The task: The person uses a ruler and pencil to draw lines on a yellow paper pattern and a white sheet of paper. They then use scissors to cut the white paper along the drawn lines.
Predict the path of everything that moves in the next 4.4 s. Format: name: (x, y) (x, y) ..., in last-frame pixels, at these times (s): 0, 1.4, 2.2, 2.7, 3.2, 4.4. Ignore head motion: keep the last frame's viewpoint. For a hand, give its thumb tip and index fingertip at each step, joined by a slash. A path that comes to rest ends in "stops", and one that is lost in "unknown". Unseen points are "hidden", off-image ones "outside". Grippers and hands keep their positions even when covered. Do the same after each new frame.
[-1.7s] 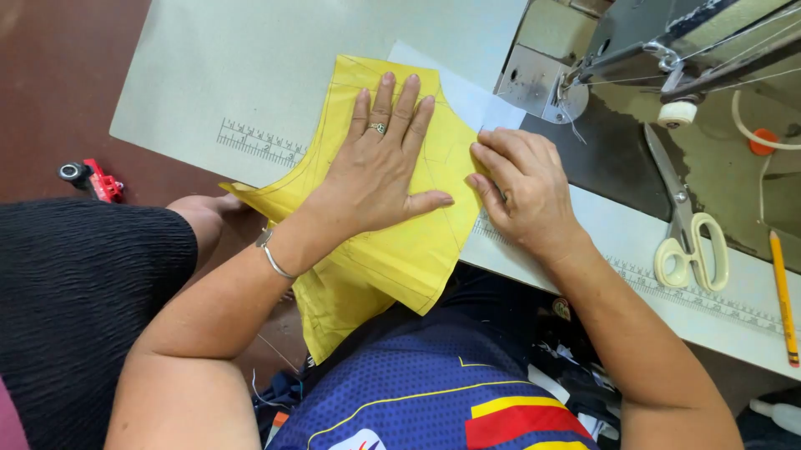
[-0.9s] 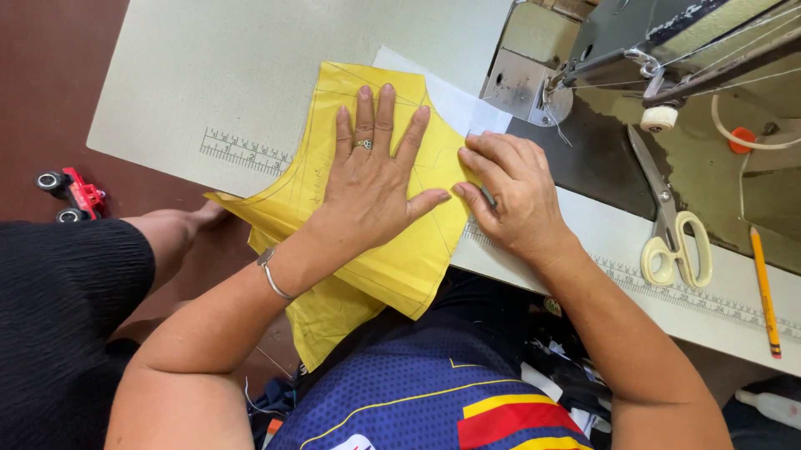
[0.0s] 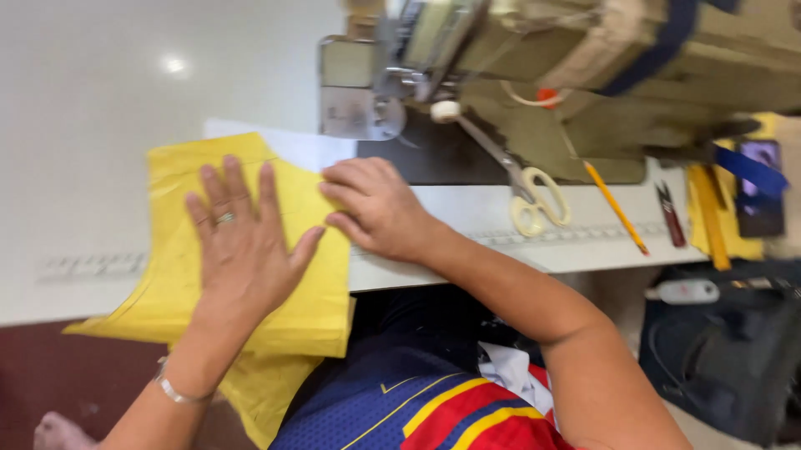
yellow paper pattern: (232, 306) (205, 230) (110, 252) (118, 256) (137, 238) (74, 245)
orange ruler: (711, 219) (711, 219) hidden hidden (698, 220) (453, 248)
left hand: (320, 231)/(265, 164) (327, 259)/(350, 180) (344, 260)/(367, 186) (348, 258)/(356, 179) (353, 255)/(361, 176) (293, 257)/(301, 175)
right hand: (327, 217)/(324, 190) (586, 229)/(589, 210) unknown

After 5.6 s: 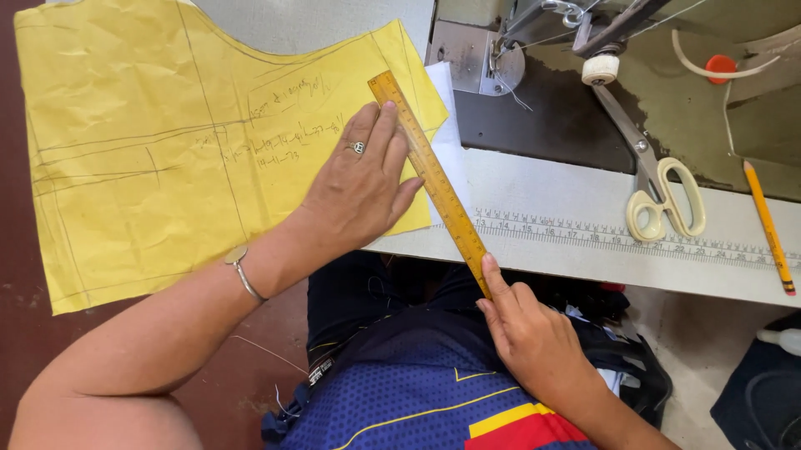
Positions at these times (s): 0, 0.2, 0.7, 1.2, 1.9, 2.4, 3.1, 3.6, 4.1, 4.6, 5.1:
yellow paper pattern: (213, 156) (208, 154) (192, 147) (320, 143) (304, 140) (311, 138) (179, 168) (177, 174) (166, 178) (165, 173) (169, 172)
orange ruler: (437, 188) (431, 188) (417, 200) (408, 190) (403, 193) (405, 193) (405, 208) (401, 209) stops
yellow pencil: (768, 226) (768, 226) (768, 226) (749, 204) outside outside (568, 242) (496, 90) (445, 81) (432, 81) (419, 101)
left hand: (426, 183)/(400, 129) (421, 184)/(395, 125) (395, 180)/(372, 124) (380, 163)/(370, 115) (374, 164)/(365, 116) (377, 165)/(367, 117) (370, 177)/(355, 126) (370, 180)/(349, 126) stops
right hand: (481, 310)/(488, 259) (475, 311)/(480, 257) (651, 256)/(657, 228) (746, 207)/(756, 205) outside outside (526, 239)/(498, 207) (453, 82)/(444, 74) (395, 80)/(381, 74) (378, 79)/(367, 75) (364, 98)/(356, 91)

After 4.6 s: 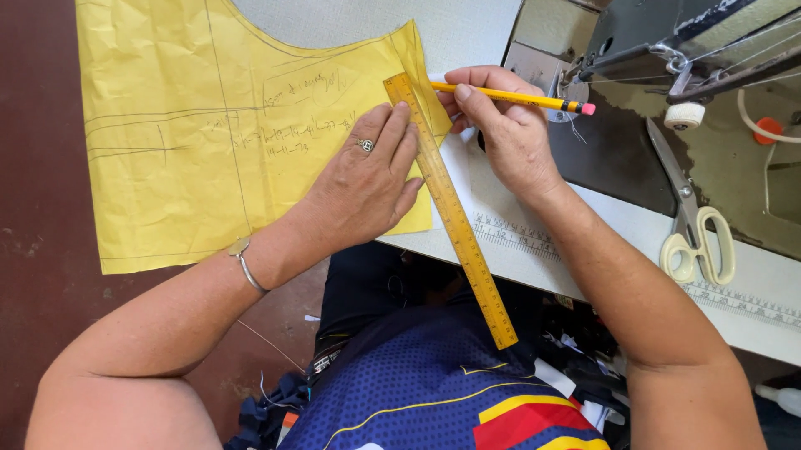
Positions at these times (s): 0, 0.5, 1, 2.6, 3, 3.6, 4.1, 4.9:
yellow paper pattern: (238, 144) (242, 143) (244, 143) hidden (334, 123) (316, 150) stops
white sheet of paper: (456, 160) (456, 160) (456, 160) (456, 160) (404, 79) (455, 5) (395, 2) (395, 2)
orange ruler: (451, 211) (451, 210) (451, 210) (473, 166) (479, 177) (438, 183) (412, 128) (385, 122)
yellow pencil: (511, 96) (500, 114) (502, 123) (497, 249) (519, 215) (476, 204) (428, 126) (514, 79)
right hand: (459, 87)/(446, 81) (448, 103)/(436, 94) (448, 112)/(439, 104) (495, 267)/(487, 221) (483, 243)/(488, 194) (449, 225)/(444, 178) (427, 163)/(415, 117) (491, 72)/(453, 93)

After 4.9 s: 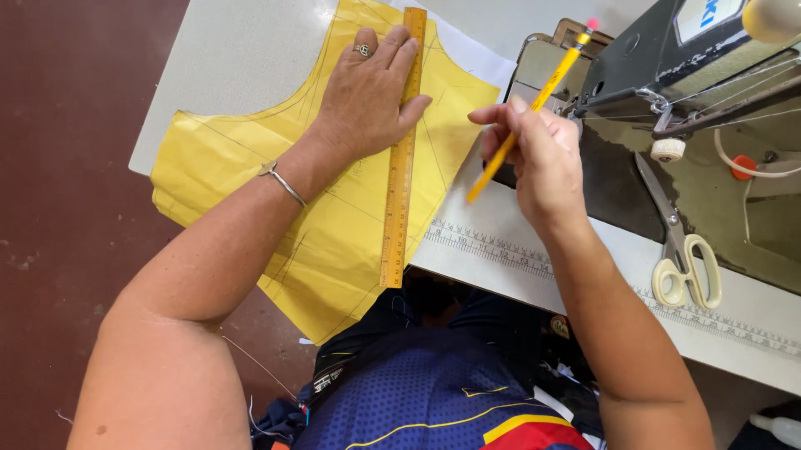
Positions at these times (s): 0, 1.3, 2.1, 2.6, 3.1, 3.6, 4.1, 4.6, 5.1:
yellow paper pattern: (332, 172) (312, 187) (323, 182) stops
orange ruler: (403, 148) (355, 155) stops
yellow pencil: (532, 112) (492, 78) (481, 54) (480, 28) (489, 19) (495, 56) (486, 56) stops
left hand: (422, 97)/(411, 43) (373, 94)/(381, 46) (383, 97)/(380, 47) (385, 102)/(383, 47) (379, 99)/(384, 47) (366, 142)/(383, 47) (370, 141)/(381, 45) stops
right hand: (509, 107)/(472, 124) (482, 72)/(474, 51) (464, 40)/(450, 44) (462, 16)/(447, 31) (469, 5)/(455, 17) (482, 39)/(466, 47) (465, 41)/(454, 47) (463, 46)/(454, 50) (463, 48)/(453, 53)

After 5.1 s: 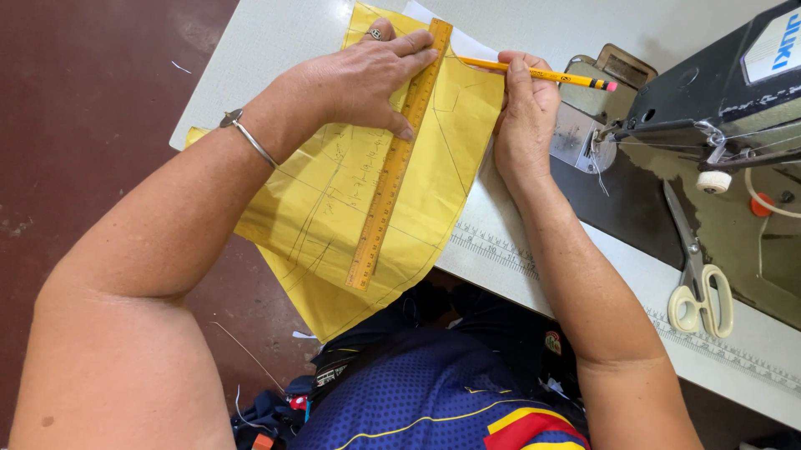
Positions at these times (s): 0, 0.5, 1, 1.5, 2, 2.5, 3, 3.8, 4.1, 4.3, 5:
right hand: (518, 58)/(505, 62) (516, 60)/(502, 61) (513, 59)/(500, 61) (513, 61)/(499, 62) (511, 65)/(496, 71) (510, 64)/(495, 69) (506, 68)/(490, 77) (499, 71)/(489, 90) (497, 71)/(488, 88) (497, 72)/(490, 89) (494, 78)/(486, 95)

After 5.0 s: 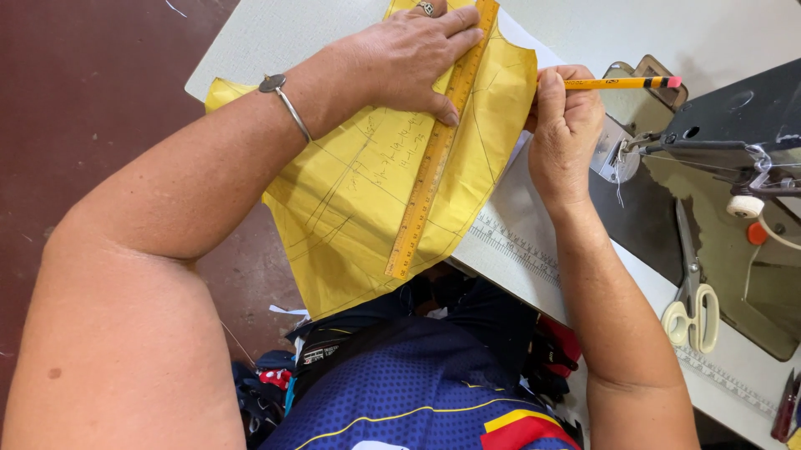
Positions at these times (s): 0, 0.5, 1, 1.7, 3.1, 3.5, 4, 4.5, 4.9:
yellow paper pattern: (383, 150) (382, 147) (388, 149) (387, 148) (383, 146) (390, 141) (389, 152) (397, 157) (401, 156)
orange ruler: (442, 138) (442, 139) (445, 139) (447, 139) (447, 140) (450, 135) (456, 137) (480, 181) (489, 206)
yellow pencil: (601, 84) (601, 81) (603, 72) (601, 79) (475, 155) (471, 153) (461, 159) (479, 229) (496, 253)
left hand: (460, 125)/(482, 28) (445, 146)/(485, 25) (448, 144)/(481, 23) (449, 146)/(480, 23) (469, 86)/(481, 28) (464, 86)/(485, 30) (463, 83)/(479, 38) (455, 73)/(467, 57) (469, 120)/(460, 74)
right hand: (552, 70)/(537, 88) (555, 69)/(540, 86) (556, 64)/(544, 78) (554, 68)/(540, 85) (461, 160)/(456, 134) (466, 162)/(457, 139) (432, 183)/(456, 162) (483, 247)/(477, 225) (495, 270)/(489, 253)

